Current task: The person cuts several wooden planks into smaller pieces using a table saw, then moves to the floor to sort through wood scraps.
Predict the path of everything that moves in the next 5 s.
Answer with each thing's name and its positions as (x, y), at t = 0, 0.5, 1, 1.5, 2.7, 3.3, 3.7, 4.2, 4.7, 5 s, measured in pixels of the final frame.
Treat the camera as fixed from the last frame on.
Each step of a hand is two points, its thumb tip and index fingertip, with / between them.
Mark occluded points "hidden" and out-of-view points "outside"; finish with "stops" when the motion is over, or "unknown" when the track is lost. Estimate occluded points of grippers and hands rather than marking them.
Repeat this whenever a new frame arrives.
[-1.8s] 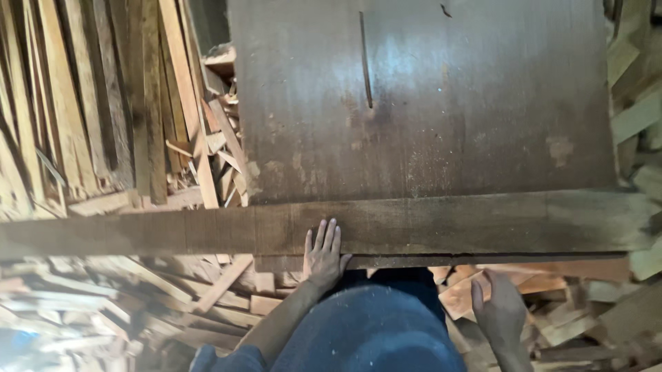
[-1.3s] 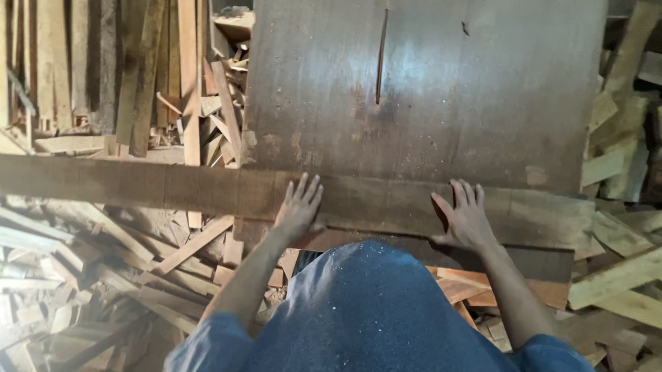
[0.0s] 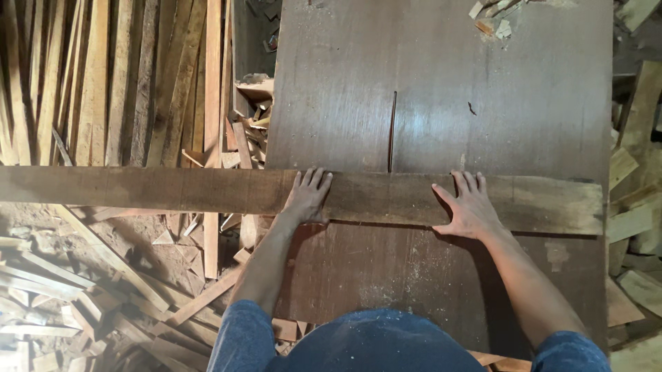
long wooden plank, cut down to a short board: (305, 193) (323, 179) (333, 165) (230, 156) (282, 218) (285, 219) (280, 203) (283, 196) (290, 181) (299, 166)
medium-length brown board: hidden hidden hidden (524, 169) (570, 263) stops
left hand: (325, 223)/(328, 173) (329, 204)/(331, 158) (328, 192)/(333, 142) (330, 182)/(333, 131) (429, 308)/(438, 267) (327, 249)/(323, 200) (323, 232)/(323, 183) (324, 224)/(323, 173) (324, 210)/(323, 160) (326, 197)/(325, 144)
right hand: (436, 231)/(435, 185) (439, 215)/(438, 169) (439, 203)/(441, 157) (450, 188)/(456, 141) (454, 308)/(465, 251) (438, 269)/(443, 222) (435, 246)/(438, 197) (437, 230)/(440, 181) (435, 217)/(437, 166) (439, 203)/(442, 155)

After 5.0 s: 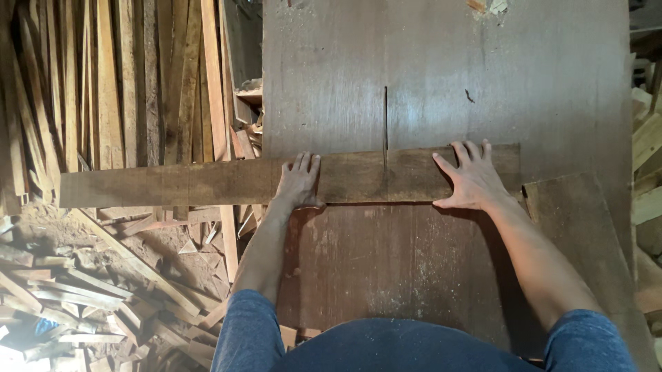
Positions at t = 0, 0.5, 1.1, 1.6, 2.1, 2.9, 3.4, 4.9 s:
long wooden plank, cut down to a short board: (290, 180) (230, 173) (280, 246) (305, 250) (311, 216) (321, 201) (329, 182) (340, 244)
short brown board: hidden (479, 151) (576, 255) stops
left hand: (322, 208)/(315, 154) (322, 192)/(315, 140) (387, 291)/(390, 243) (329, 278)/(320, 229) (332, 241)/(325, 191) (334, 227)/(326, 177) (333, 211)/(327, 158) (353, 288)/(345, 243)
right hand: (436, 207)/(436, 155) (444, 182)/(456, 128) (472, 263)/(513, 222) (432, 287)/(427, 236) (439, 249)/(431, 197) (442, 230)/(435, 180) (443, 212)/(437, 162) (427, 282)/(419, 230)

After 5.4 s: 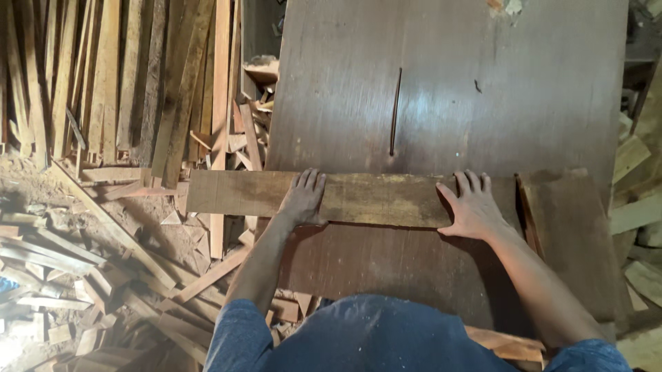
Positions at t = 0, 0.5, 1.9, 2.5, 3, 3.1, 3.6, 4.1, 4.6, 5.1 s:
long wooden plank, cut down to a short board: (352, 199) (355, 187) (288, 185) (373, 230) (391, 194) (393, 191) (396, 181) (401, 154) (318, 162) (391, 231)
short brown board: hidden hidden (574, 132) (579, 241) stops
short brown board: hidden hidden hidden hidden hidden hidden hidden hidden (517, 138) (585, 250)
left hand: (326, 223)/(321, 174) (325, 213)/(322, 161) (322, 211)/(311, 160) (336, 263)/(335, 213) (336, 215)/(331, 168) (337, 213)/(332, 165) (337, 204)/(334, 155) (339, 179)/(338, 128) (329, 183)/(314, 143) (372, 252)/(358, 226)
right hand: (442, 231)/(440, 181) (444, 223)/(443, 172) (529, 182)/(584, 145) (407, 263)/(413, 209) (435, 226)/(436, 175) (437, 224)/(437, 172) (437, 215)/(440, 164) (440, 186)/(443, 136) (487, 167)/(520, 110) (402, 274)/(416, 228)

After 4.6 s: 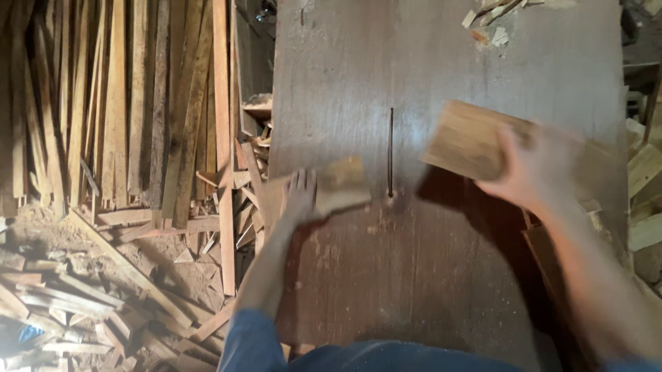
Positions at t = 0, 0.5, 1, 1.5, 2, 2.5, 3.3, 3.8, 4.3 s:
long wooden plank, cut down to a short board: (316, 191) (391, 259) (438, 235) (449, 205) (451, 200) (459, 171) (542, 165) (560, 260) (553, 260)
short brown board: (512, 155) (598, 270) stops
left hand: (328, 211)/(310, 172) (375, 280)/(358, 254) (375, 249)/(373, 242) (383, 223)/(380, 221) (393, 236)/(393, 235) (451, 222)/(431, 199) (432, 254)/(430, 239) (492, 272)/(494, 268) (522, 266)/(511, 273)
right hand: (482, 189)/(510, 130) (404, 304)/(416, 255) (422, 266)/(419, 216) (432, 237)/(425, 192) (434, 232)/(428, 187) (441, 203)/(433, 160) (510, 203)/(545, 146) (526, 299)/(591, 253) (533, 315)/(592, 270)

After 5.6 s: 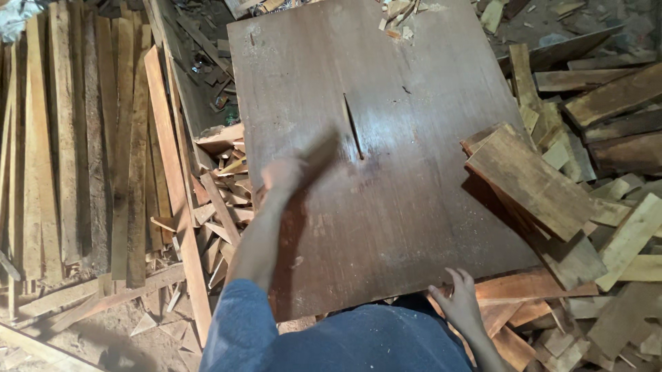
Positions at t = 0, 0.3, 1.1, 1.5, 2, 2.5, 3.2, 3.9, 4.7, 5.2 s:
long wooden plank, cut down to a short board: (308, 165) (274, 199) (357, 236) (328, 227) (322, 229) (323, 201) (324, 191) (322, 180) (327, 171) (330, 178)
short brown board: (531, 183) (531, 183) (531, 183) (507, 166) (518, 178) stops
left hand: (305, 170)/(306, 166) (271, 206)/(266, 202) (346, 278)/(331, 235) (312, 263)/(290, 226) (315, 267)/(308, 219) (310, 235)/(310, 192) (312, 227)/(314, 185) (315, 217)/(310, 180) (340, 214)/(314, 185) (348, 220)/(320, 195)
right hand: (431, 289)/(450, 269) (453, 262)/(472, 245) (486, 211)/(521, 173) (503, 205)/(529, 156) (360, 246)/(354, 257) (363, 219)/(353, 228) (366, 216)/(358, 223) (367, 201)/(360, 210) (355, 197)/(352, 212) (360, 203)/(358, 219)

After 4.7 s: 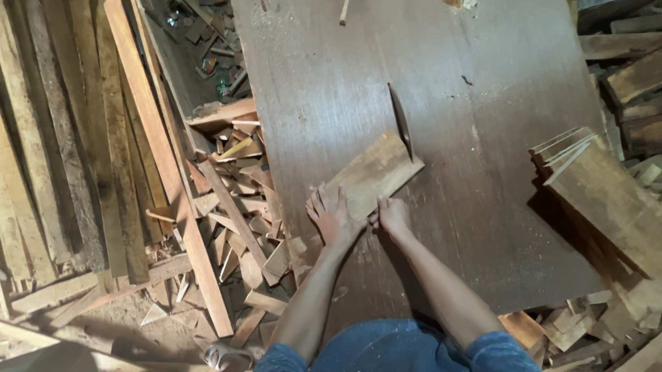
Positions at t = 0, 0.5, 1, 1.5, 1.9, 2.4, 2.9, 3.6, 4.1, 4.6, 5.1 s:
long wooden plank, cut down to a short board: (367, 181) (369, 188) (376, 187) (376, 195) (384, 211) (496, 272) (526, 297) stops
short brown board: (610, 205) (610, 205) (610, 205) (610, 205) (610, 205) (610, 205) (561, 255) (446, 281) (363, 245) (361, 214) (366, 208)
left hand: (370, 220)/(342, 187) (378, 227)/(347, 199) (388, 225)/(353, 204) (390, 230)/(360, 209) (397, 246)/(372, 233) (447, 311)/(444, 272) (420, 304)/(411, 269) (406, 304)/(378, 259) (348, 280)/(333, 231) (335, 245)/(337, 197) (337, 241)/(342, 194)
right hand: (380, 197)/(376, 213) (385, 204)/(382, 219) (392, 198)/(398, 209) (395, 197)/(399, 204) (401, 208)/(407, 211) (518, 271)/(532, 260) (541, 270)/(554, 220) (466, 275)/(441, 243) (372, 245)/(368, 257) (378, 220)/(369, 231) (381, 221)/(373, 231)

